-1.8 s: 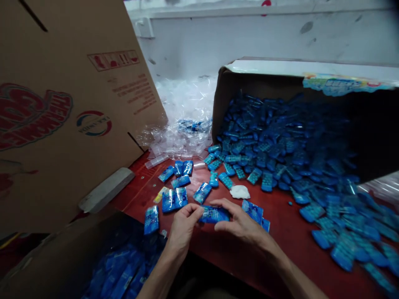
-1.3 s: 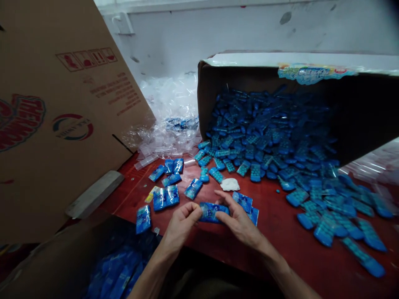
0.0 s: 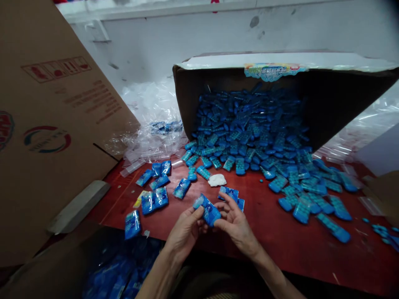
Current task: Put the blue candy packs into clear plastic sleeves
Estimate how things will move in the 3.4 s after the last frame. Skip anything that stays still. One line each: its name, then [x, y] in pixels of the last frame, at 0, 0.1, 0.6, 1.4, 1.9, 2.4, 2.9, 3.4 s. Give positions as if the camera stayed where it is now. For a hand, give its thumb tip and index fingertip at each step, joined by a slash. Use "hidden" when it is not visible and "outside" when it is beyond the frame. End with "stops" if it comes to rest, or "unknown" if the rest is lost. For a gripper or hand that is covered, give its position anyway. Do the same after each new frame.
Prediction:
blue candy pack in printed sleeve: [208, 211] [209, 213] [217, 215] [218, 214] [216, 211] [218, 216] [220, 213] [219, 216]
left hand: [204, 207]/[209, 210] [208, 209]/[213, 213] [217, 212]/[221, 217] [223, 218]/[227, 217] [217, 211]/[221, 211] [224, 215]/[227, 214] [224, 216]/[227, 211] [219, 215]/[222, 215]
right hand: [215, 221]/[219, 194] [218, 221]/[222, 194] [226, 219]/[230, 197] [227, 226]/[232, 201] [233, 221]/[232, 205] [229, 223]/[232, 206] [229, 224]/[230, 207] [237, 226]/[232, 214]

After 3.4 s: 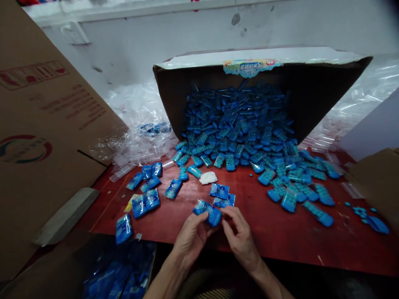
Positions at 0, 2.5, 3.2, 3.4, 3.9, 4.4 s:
blue printed plastic sleeve: hidden hidden [222, 197] [227, 195] [231, 191] [230, 196]
right hand: [226, 221]/[221, 210] [224, 191]/[223, 188] [228, 192]/[226, 194] [233, 193]/[231, 188] [236, 187]/[237, 195] [258, 177]/[262, 176]

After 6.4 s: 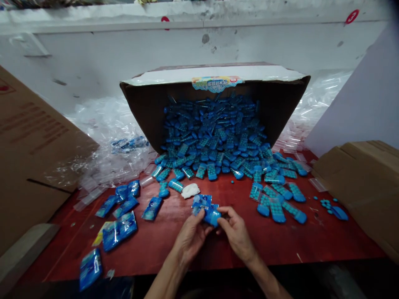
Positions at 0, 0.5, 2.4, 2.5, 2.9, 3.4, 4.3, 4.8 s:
blue printed plastic sleeve: hidden hidden hidden hidden [211, 213] [205, 213] [213, 209] [215, 204]
left hand: [205, 211]/[206, 210] [205, 222]/[216, 212] unknown
right hand: [218, 219]/[216, 213] [219, 239]/[219, 198] [278, 182]/[271, 177] [294, 184]/[288, 179] [248, 191]/[244, 188] [207, 203]/[207, 204] [216, 204]/[215, 204] [221, 198]/[220, 206]

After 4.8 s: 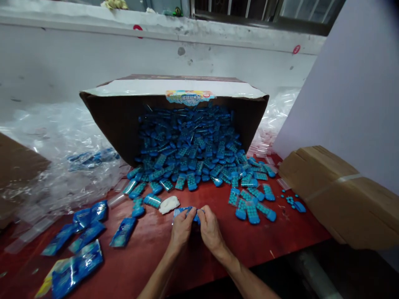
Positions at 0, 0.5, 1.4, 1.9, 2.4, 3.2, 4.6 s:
blue printed plastic sleeve: [195, 217] [194, 220] [191, 223] [188, 225] [186, 224] [185, 224] [192, 226]
blue candy pack: [234, 197] [234, 197] [208, 217] [205, 223] [205, 224] [203, 227] [195, 229]
left hand: [196, 210]/[196, 218] [191, 213]/[191, 222] [184, 217]/[187, 229] [181, 218]/[184, 230] [180, 217]/[183, 228] [179, 218]/[182, 227] [189, 220]/[192, 222]
right hand: [201, 210]/[200, 219] [227, 195]/[230, 189] [214, 211]/[214, 211] [209, 218]/[212, 214] [209, 221]/[213, 216] [209, 222]/[212, 219] [202, 234]/[202, 223]

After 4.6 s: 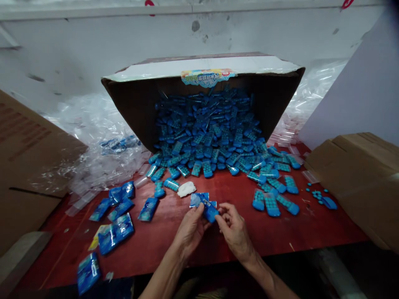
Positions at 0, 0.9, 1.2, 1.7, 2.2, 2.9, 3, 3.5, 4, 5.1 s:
blue printed plastic sleeve: [208, 210] [209, 215] [208, 217] [201, 222] hidden hidden hidden hidden hidden hidden
blue candy pack: [211, 213] [211, 217] [210, 219] [203, 224] hidden hidden hidden hidden hidden hidden
blue printed plastic sleeve: hidden hidden hidden [204, 212] [204, 212] [201, 210] [203, 207] [204, 210] [211, 208] [209, 204]
blue candy pack: [272, 204] [272, 204] [272, 204] [272, 204] [272, 204] [272, 204] [272, 204] [272, 204] [272, 204] [250, 192]
left hand: [205, 204]/[208, 207] [212, 212]/[216, 211] [211, 213]/[217, 214] [204, 226]/[209, 221] unknown
right hand: [217, 218]/[218, 208] [219, 225]/[220, 202] [218, 225]/[220, 205] [211, 230]/[207, 216] [206, 203]/[205, 200] [214, 195]/[213, 198] [215, 197]/[213, 199] [212, 205]/[212, 209] [218, 195]/[217, 204] [249, 197]/[249, 187]

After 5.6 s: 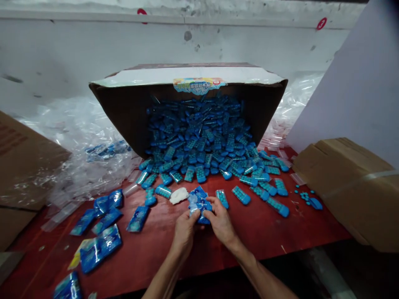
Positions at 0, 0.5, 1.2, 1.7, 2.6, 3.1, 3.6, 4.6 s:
blue printed plastic sleeve: [201, 213] [202, 211] [198, 212] [198, 216] [196, 213] [197, 220] [198, 220] [205, 224]
blue candy pack: [222, 199] [222, 199] [221, 199] [215, 215] [215, 216] [212, 223] [205, 224] [207, 226]
left hand: [201, 212]/[202, 214] [203, 207]/[206, 214] [195, 214]/[195, 222] [194, 213]/[196, 222] [192, 212]/[194, 222] [193, 214]/[195, 222] [196, 215]/[199, 220] [205, 222]/[212, 229]
right hand: [205, 212]/[205, 201] [208, 208]/[207, 202] [222, 204]/[222, 194] [220, 211]/[218, 208] [218, 215]/[218, 208] [216, 221]/[214, 214] [210, 226]/[206, 216] [216, 234]/[211, 206]

